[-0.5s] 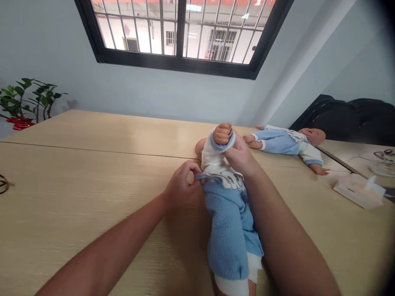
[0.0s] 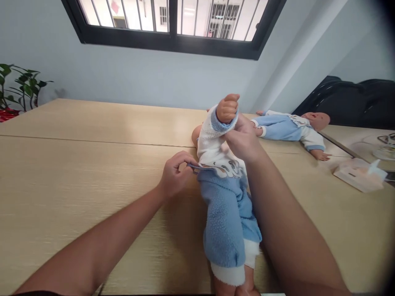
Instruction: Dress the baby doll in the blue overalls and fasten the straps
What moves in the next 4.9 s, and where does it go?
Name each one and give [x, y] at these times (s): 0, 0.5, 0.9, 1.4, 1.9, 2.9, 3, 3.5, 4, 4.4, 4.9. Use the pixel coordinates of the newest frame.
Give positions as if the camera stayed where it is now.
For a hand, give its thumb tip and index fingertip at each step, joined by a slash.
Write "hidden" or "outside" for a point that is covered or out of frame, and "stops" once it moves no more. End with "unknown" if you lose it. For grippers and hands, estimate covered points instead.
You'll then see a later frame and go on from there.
baby doll in white top: [223, 177] [224, 174] [224, 176] [225, 176] [223, 176] [220, 181] [222, 182] [219, 185] [220, 186] [221, 185] [217, 183]
blue overalls: [227, 207] [228, 207] [228, 207] [229, 206] [228, 207] [221, 197] [223, 203] [220, 207] [222, 209] stops
left hand: [194, 164]/[197, 166] [196, 163]/[198, 166] [199, 169]/[194, 160] [202, 170]/[205, 159] [194, 161]/[192, 164] [187, 158]/[184, 156] [187, 155]/[183, 153] [187, 152]/[183, 153] [206, 174]/[197, 153] [189, 175]/[191, 157] [182, 179]/[190, 161]
right hand: [216, 128]/[214, 114] [220, 122]/[223, 114] [221, 120]/[221, 114] [222, 120]/[222, 117] [219, 120]/[220, 118] [215, 147]/[201, 151] [209, 153]/[196, 158] [192, 151]/[191, 157] [192, 142]/[196, 153] [194, 134]/[201, 149] unknown

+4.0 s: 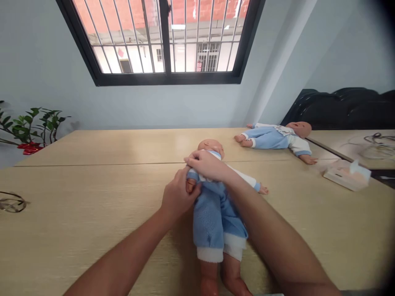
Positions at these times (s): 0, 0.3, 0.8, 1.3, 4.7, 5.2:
left hand: [200, 184]/[192, 167] [187, 186]/[188, 171] [182, 190]/[187, 174] [183, 192]/[187, 176] [160, 172]/[168, 170] [160, 177]/[163, 178]

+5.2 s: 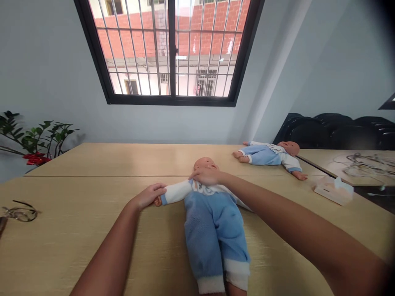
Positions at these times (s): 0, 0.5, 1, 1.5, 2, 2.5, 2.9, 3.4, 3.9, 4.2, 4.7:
left hand: [167, 189]/[169, 191] [181, 185]/[184, 183] [192, 187]/[192, 187] [191, 183]/[191, 182] [185, 186]/[186, 185] [218, 203]/[216, 193] [215, 199]/[218, 202] [219, 200]/[219, 204] [223, 196]/[224, 193] [222, 196]/[223, 194] [233, 190]/[228, 193]
right hand: [195, 177]/[189, 181] [191, 185]/[192, 185] [187, 183]/[197, 188] [189, 182]/[192, 185] [197, 170]/[198, 179] [231, 205]/[233, 210] [229, 207]/[228, 208] [228, 206]/[226, 204] [235, 203]/[229, 193] [236, 198]/[232, 192] [237, 195]/[232, 194]

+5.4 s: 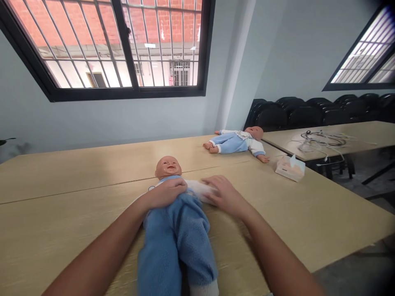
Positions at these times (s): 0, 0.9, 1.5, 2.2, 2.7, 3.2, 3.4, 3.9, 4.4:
baby doll in white top: [173, 210] [170, 211] [169, 213] [166, 218] [169, 216] [169, 217] [169, 217] [182, 216] [179, 210]
blue overalls: [176, 232] [175, 234] [173, 236] [169, 243] [172, 241] [172, 241] [172, 242] [184, 244] [182, 234]
left hand: [187, 185]/[187, 193] [185, 183]/[181, 178] [181, 180]/[176, 179] [181, 181]/[180, 182] [184, 194]/[186, 189] [182, 195]/[187, 192] [182, 199]/[186, 200] [189, 206]/[195, 204] [170, 173]/[171, 165]
right hand: [205, 195]/[202, 183] [188, 186]/[181, 171] [184, 189]/[179, 189] [187, 185]/[185, 188] [190, 182]/[188, 185] [196, 185]/[195, 192] [198, 184]/[202, 192] [198, 179]/[195, 182] [200, 178]/[202, 185]

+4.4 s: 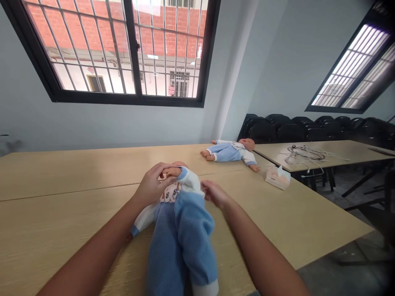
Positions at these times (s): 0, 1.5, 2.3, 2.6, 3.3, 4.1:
baby doll in white top: [180, 210] [184, 210] [185, 213] [184, 212] [182, 216] [174, 196]
blue overalls: [183, 232] [187, 233] [188, 233] [186, 233] [185, 237] [175, 209]
left hand: [174, 175]/[175, 168] [196, 199]/[199, 192] outside outside outside [182, 284]/[184, 260]
right hand: [199, 181]/[201, 188] [201, 194]/[199, 194] [205, 194]/[202, 192] [219, 242]/[216, 237] outside [192, 234]/[193, 218]

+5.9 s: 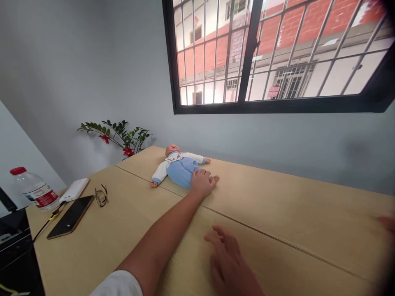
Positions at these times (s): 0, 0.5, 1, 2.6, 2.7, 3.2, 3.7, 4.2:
baby doll in white top: [179, 166] [152, 155] [154, 157] [150, 158] stops
blue overalls: [183, 171] [155, 157] [158, 158] [154, 160] stops
baby doll dressed in blue overalls: outside outside outside outside outside [333, 247] [307, 282] outside
left hand: [213, 177]/[210, 175] [180, 160]/[180, 159] [192, 164]/[194, 162] [216, 195]/[217, 195] [217, 200]/[218, 198] [232, 244]/[237, 243] [258, 270]/[266, 273] [288, 258]/[304, 256]

